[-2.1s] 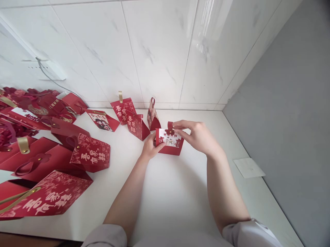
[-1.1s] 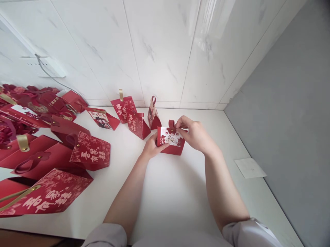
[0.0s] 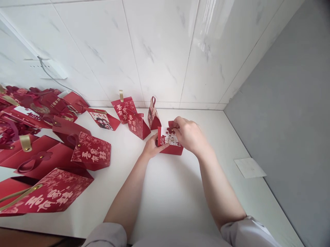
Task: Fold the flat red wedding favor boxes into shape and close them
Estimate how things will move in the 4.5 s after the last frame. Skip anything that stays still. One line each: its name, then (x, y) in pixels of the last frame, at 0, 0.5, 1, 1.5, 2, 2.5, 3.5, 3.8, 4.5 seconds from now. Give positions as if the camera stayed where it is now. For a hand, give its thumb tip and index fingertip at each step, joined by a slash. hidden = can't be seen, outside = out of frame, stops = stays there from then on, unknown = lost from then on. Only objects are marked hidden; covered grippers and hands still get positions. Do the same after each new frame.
red favor box with white card and window: (171, 141) (169, 140) (170, 132) (166, 132) (168, 131) (169, 137) (175, 137) (174, 133) (174, 132)
left hand: (168, 145)/(165, 136) (166, 140)/(164, 133) (162, 136)/(163, 130) (155, 133)/(158, 129) (159, 133)/(160, 131) (171, 147)/(159, 125) (167, 142)/(171, 134) (163, 135)/(164, 130) (164, 137)/(166, 131)
right hand: (179, 129)/(174, 129) (177, 125)/(171, 124) (173, 125)/(180, 117) (170, 145)/(174, 132) (177, 141)/(178, 130) (173, 147)/(175, 132) (183, 143)/(185, 130) (179, 143)/(179, 131) (185, 139)/(181, 129)

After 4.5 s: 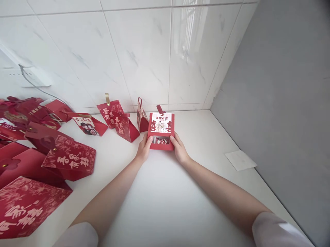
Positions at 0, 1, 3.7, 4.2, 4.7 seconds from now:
right hand: (172, 136)/(169, 128) (170, 141)/(169, 130) (170, 138)/(167, 135) stops

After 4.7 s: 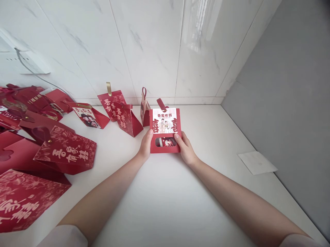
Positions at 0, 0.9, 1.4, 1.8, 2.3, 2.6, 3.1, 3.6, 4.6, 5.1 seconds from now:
red favor box with white card and window: (166, 131) (166, 131) (165, 131) (166, 131) (168, 126) (169, 126) (172, 125) (171, 125) (167, 129) (168, 135)
left hand: (152, 129)/(160, 124) (152, 129)/(162, 126) (152, 129)/(161, 126) (152, 129)/(162, 126) (163, 137)/(160, 124) (156, 132)/(162, 128) (163, 136)/(162, 128) (160, 134)/(162, 129) (157, 134)/(154, 126) (154, 137)/(154, 129)
right hand: (176, 133)/(172, 131) (176, 134)/(172, 131) (176, 134)/(172, 131) (176, 134)/(173, 131) (177, 137)/(177, 124) (169, 143)/(172, 127) (173, 140)/(179, 123) (171, 140)/(180, 122) (180, 133)/(179, 135) (184, 134)/(177, 150)

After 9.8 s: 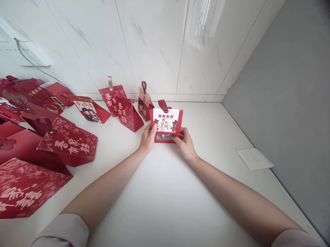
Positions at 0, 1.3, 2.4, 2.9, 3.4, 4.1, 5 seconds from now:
right hand: (174, 137)/(177, 133) (177, 129)/(173, 123) (176, 130)/(174, 123) (176, 131)/(175, 122) (174, 132)/(176, 120) (171, 133)/(176, 119) (170, 135)/(172, 122)

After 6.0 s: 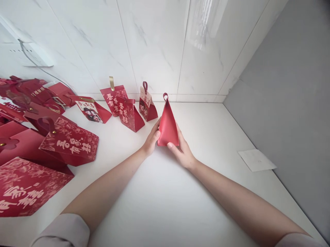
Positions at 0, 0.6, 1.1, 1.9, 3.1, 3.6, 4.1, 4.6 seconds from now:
red favor box with white card and window: (168, 126) (168, 125) (168, 125) (168, 125) (174, 118) (170, 116) (171, 122) (166, 125)
left hand: (159, 131)/(163, 117) (160, 130)/(163, 116) (160, 130)/(163, 116) (160, 130)/(163, 116) (162, 130)/(165, 121) (166, 135)/(150, 115) (170, 137)/(170, 120) (160, 130)/(161, 118)
right hand: (166, 145)/(175, 120) (172, 136)/(173, 120) (172, 136)/(172, 121) (172, 136)/(171, 122) (184, 128)/(181, 124) (180, 130)/(181, 120) (183, 130)/(176, 120) (169, 139)/(176, 121)

